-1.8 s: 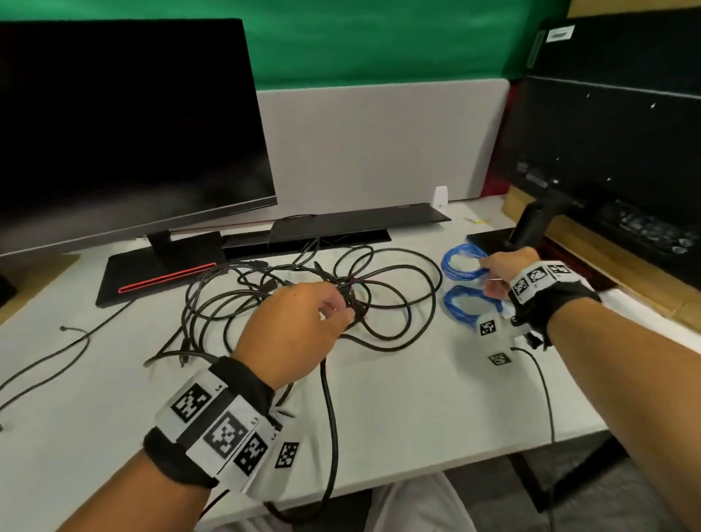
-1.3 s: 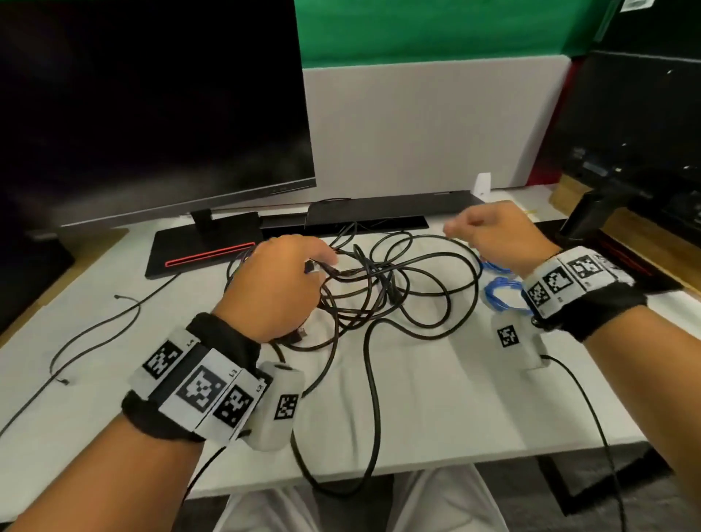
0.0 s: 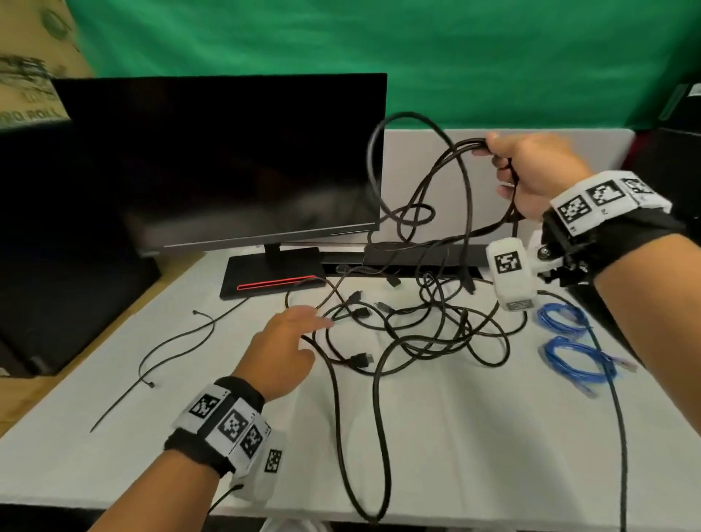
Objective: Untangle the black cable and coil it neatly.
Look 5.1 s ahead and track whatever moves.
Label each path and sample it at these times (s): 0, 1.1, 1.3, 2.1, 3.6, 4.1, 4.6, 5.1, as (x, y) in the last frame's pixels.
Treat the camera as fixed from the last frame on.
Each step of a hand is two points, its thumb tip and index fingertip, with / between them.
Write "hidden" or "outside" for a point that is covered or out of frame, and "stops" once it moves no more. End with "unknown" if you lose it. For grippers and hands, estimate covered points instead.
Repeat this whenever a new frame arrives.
thick black HDMI cable: (433, 241) (433, 274) (421, 256) (414, 289) (351, 373) outside outside outside
left hand: (306, 349)/(335, 320) (402, 235)/(405, 232) (382, 242)/(381, 226) (373, 283)/(359, 269) (287, 219)/(312, 294) outside outside outside
right hand: (482, 138)/(469, 155) (454, 209)/(484, 220) (463, 204)/(489, 220) (499, 184)/(493, 205) (501, 426)/(463, 340) outside (639, 522)/outside outside

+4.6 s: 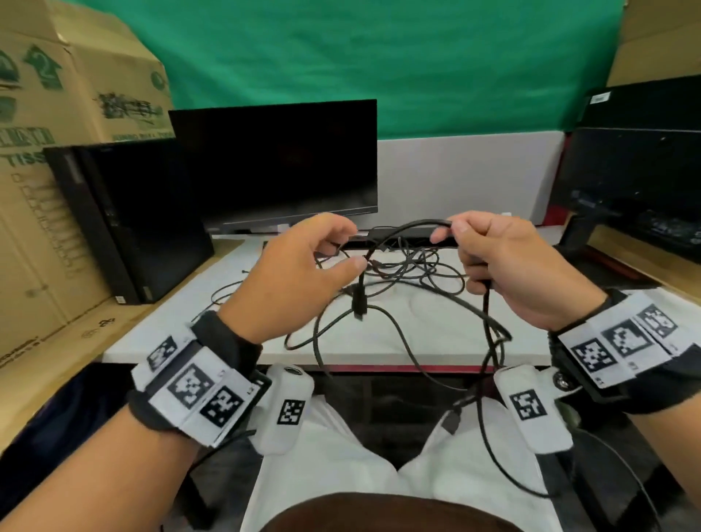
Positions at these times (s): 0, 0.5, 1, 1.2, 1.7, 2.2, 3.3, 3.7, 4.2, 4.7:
thick black HDMI cable: (422, 269) (419, 290) (381, 295) (396, 306) (381, 333) (388, 326) (409, 305) (372, 324) (376, 318) (352, 331)
left hand: (361, 258)/(360, 236) (313, 204)/(322, 232) (306, 183)/(324, 210) (323, 198)/(339, 225) (352, 319)/(336, 300) (325, 285)/(330, 240) (360, 262)/(339, 221) (335, 266)/(338, 264) (355, 219)/(391, 258) (350, 210)/(345, 164)
right hand: (452, 223)/(433, 242) (419, 294)/(423, 316) (381, 357)/(370, 317) (382, 348)/(372, 346) (407, 302)/(425, 326) (408, 291)/(398, 301) (431, 266)/(419, 261) (425, 257)/(412, 277) (436, 260)/(409, 244) (364, 370)/(356, 311)

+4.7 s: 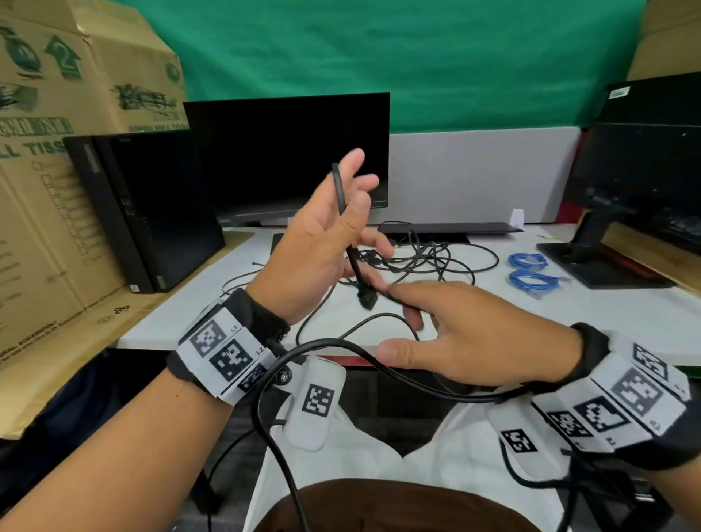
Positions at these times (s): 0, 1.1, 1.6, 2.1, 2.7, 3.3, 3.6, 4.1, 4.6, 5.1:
thick black HDMI cable: (367, 318) (358, 308) (386, 279) (418, 258) (347, 327) (385, 285) (416, 273) (366, 270) (390, 287) (425, 280)
left hand: (367, 198)/(362, 153) (345, 196)/(349, 152) (340, 169)/(362, 223) (375, 208)/(384, 268) (329, 205)/(350, 218) (409, 231)/(426, 296) (411, 227)/(391, 283) (338, 162)/(342, 230) (397, 238)/(388, 317) (399, 220)/(397, 282)
right hand: (380, 355)/(369, 299) (467, 421)/(405, 377) (393, 296)/(399, 318) (462, 229)/(445, 240) (426, 418)/(418, 417) (414, 253)/(400, 282) (429, 220)/(424, 261) (392, 351)/(391, 343) (411, 256)/(411, 274) (446, 205)/(426, 250)

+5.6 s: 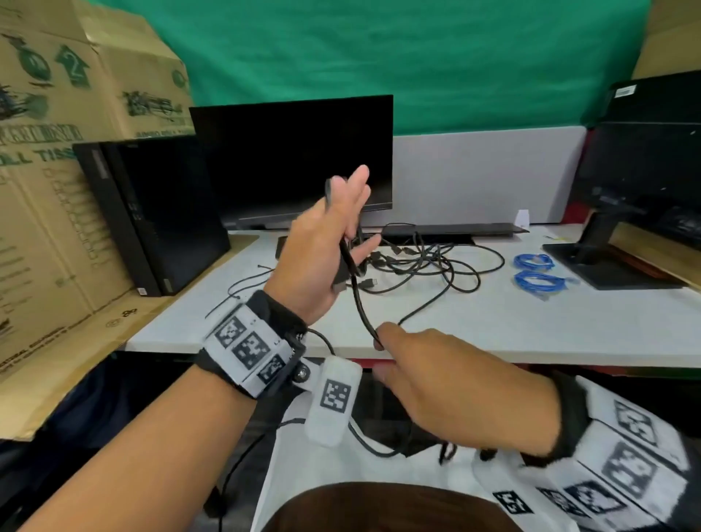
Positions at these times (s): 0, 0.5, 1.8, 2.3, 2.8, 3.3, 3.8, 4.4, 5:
thick black HDMI cable: (350, 269) (376, 275) (431, 283) (419, 287) (331, 231) (400, 290) (406, 280) (407, 281) (405, 289)
left hand: (344, 175)/(362, 201) (359, 220)/(382, 302) (440, 254)/(402, 313) (398, 192)/(381, 290) (336, 203)/(356, 202) (421, 290)/(373, 316) (397, 213)/(371, 284) (390, 204)/(381, 298) (397, 242)/(401, 273)
right hand: (371, 367)/(385, 366) (506, 148)/(491, 190) (454, 211)/(444, 277) (448, 210)/(432, 258) (396, 349)/(404, 361) (457, 221)/(465, 233) (415, 287)/(403, 290) (411, 265)/(440, 247) (413, 264)/(392, 254)

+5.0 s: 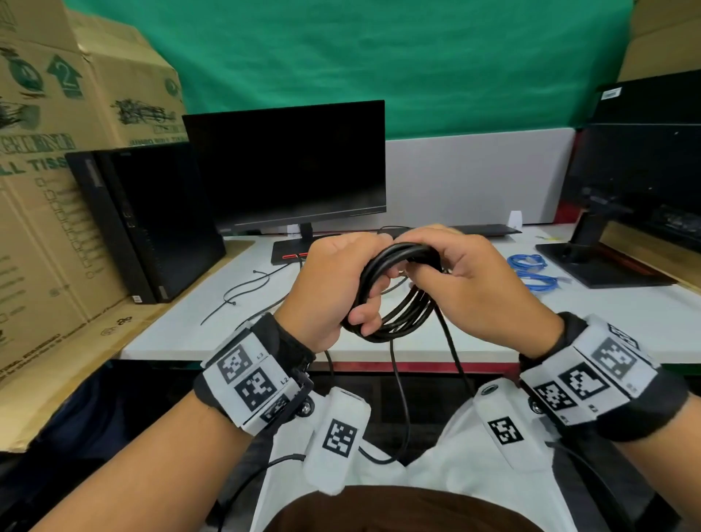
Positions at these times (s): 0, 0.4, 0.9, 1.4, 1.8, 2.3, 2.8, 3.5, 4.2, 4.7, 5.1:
thick black HDMI cable: (396, 292) (397, 293) (388, 298) (374, 285) (356, 272) (354, 271) (403, 267) (403, 270) (373, 258) (367, 249) (417, 260)
left hand: (387, 246)/(392, 276) (398, 233)/(396, 265) (407, 236)/(383, 260) (401, 261)/(406, 248) (374, 241)/(380, 229) (353, 220)/(371, 219) (390, 240)/(400, 231) (393, 239)/(401, 244) (356, 225)/(352, 244) (346, 225)/(358, 240) (417, 273)/(400, 264)
right hand: (404, 267)/(383, 258) (413, 267)/(401, 255) (389, 282)/(378, 274) (399, 278)/(445, 301) (423, 268)/(453, 292) (432, 255)/(435, 265) (416, 259)/(410, 267) (400, 289)/(410, 304) (409, 281)/(433, 283) (419, 262)/(421, 284) (432, 265)/(423, 258)

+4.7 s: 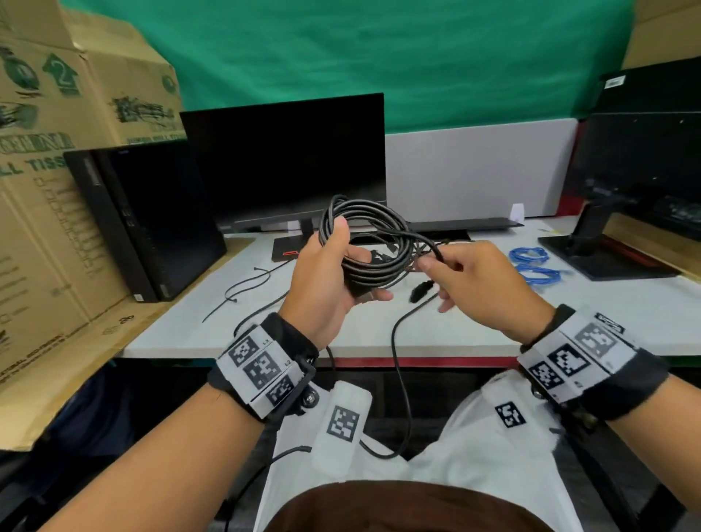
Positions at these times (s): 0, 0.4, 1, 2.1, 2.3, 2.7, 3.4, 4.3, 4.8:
thick black HDMI cable: (367, 243) (417, 254) (425, 276) (405, 269) (401, 291) (387, 287) (397, 293) (403, 278) (429, 301)
left hand: (345, 220)/(358, 235) (417, 267)/(400, 259) (400, 246)/(411, 226) (396, 249)/(395, 244) (404, 274)/(429, 224) (383, 258)/(386, 235) (378, 263)/(382, 276) (351, 226)/(366, 271) (392, 258)/(401, 301)
right hand: (420, 256)/(422, 278) (432, 259)/(423, 253) (417, 253)/(429, 273) (408, 282)/(416, 263) (394, 302)/(401, 277) (396, 299)/(395, 264) (400, 258)/(391, 242) (443, 217)/(411, 239) (446, 234)/(461, 266)

